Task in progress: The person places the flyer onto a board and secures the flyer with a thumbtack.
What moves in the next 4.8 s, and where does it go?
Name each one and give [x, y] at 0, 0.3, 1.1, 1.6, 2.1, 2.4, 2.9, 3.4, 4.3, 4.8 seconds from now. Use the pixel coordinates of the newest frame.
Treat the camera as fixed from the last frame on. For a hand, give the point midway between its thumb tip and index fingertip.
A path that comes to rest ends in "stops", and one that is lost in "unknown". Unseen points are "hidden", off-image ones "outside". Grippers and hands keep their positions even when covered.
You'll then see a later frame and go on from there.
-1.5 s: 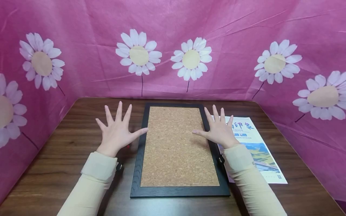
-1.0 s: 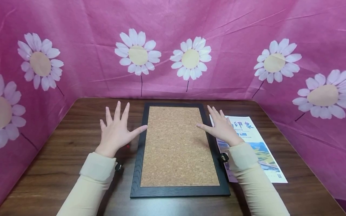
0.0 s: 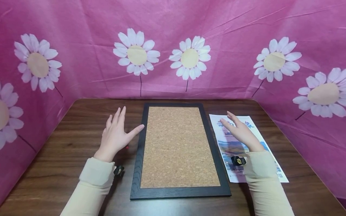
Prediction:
printed travel flyer: [243, 145] [243, 145] [243, 145] [243, 145] [243, 145] [239, 144] [239, 144] [240, 141] [245, 133] [246, 130]
left hand: [135, 116] [135, 116] [141, 123] [141, 128] [143, 132] [143, 134] stops
right hand: [229, 116] [237, 117] [251, 123] [259, 129] [266, 133] [268, 135] [270, 140] [272, 138] [275, 131] [273, 127]

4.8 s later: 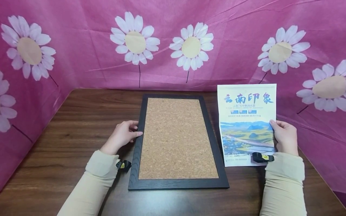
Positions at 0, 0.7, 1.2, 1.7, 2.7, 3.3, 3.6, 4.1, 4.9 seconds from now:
printed travel flyer: [248, 124] [244, 117] [234, 122] [214, 122] [191, 125] [180, 130] [178, 131] stops
right hand: [275, 121] [270, 113] [256, 110] [235, 107] [216, 118] [206, 126] stops

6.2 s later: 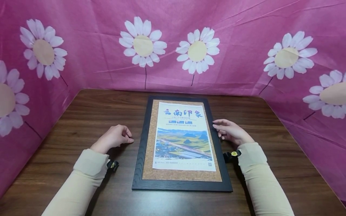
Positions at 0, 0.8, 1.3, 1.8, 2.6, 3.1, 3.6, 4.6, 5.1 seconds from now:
left hand: [133, 141] [142, 130] [161, 117] [181, 112] [185, 106] stops

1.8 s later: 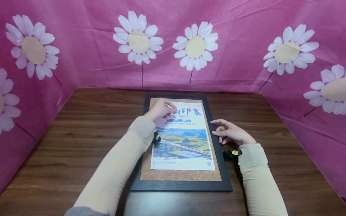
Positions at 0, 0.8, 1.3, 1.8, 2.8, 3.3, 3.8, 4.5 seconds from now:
left hand: [179, 110] [183, 105] stops

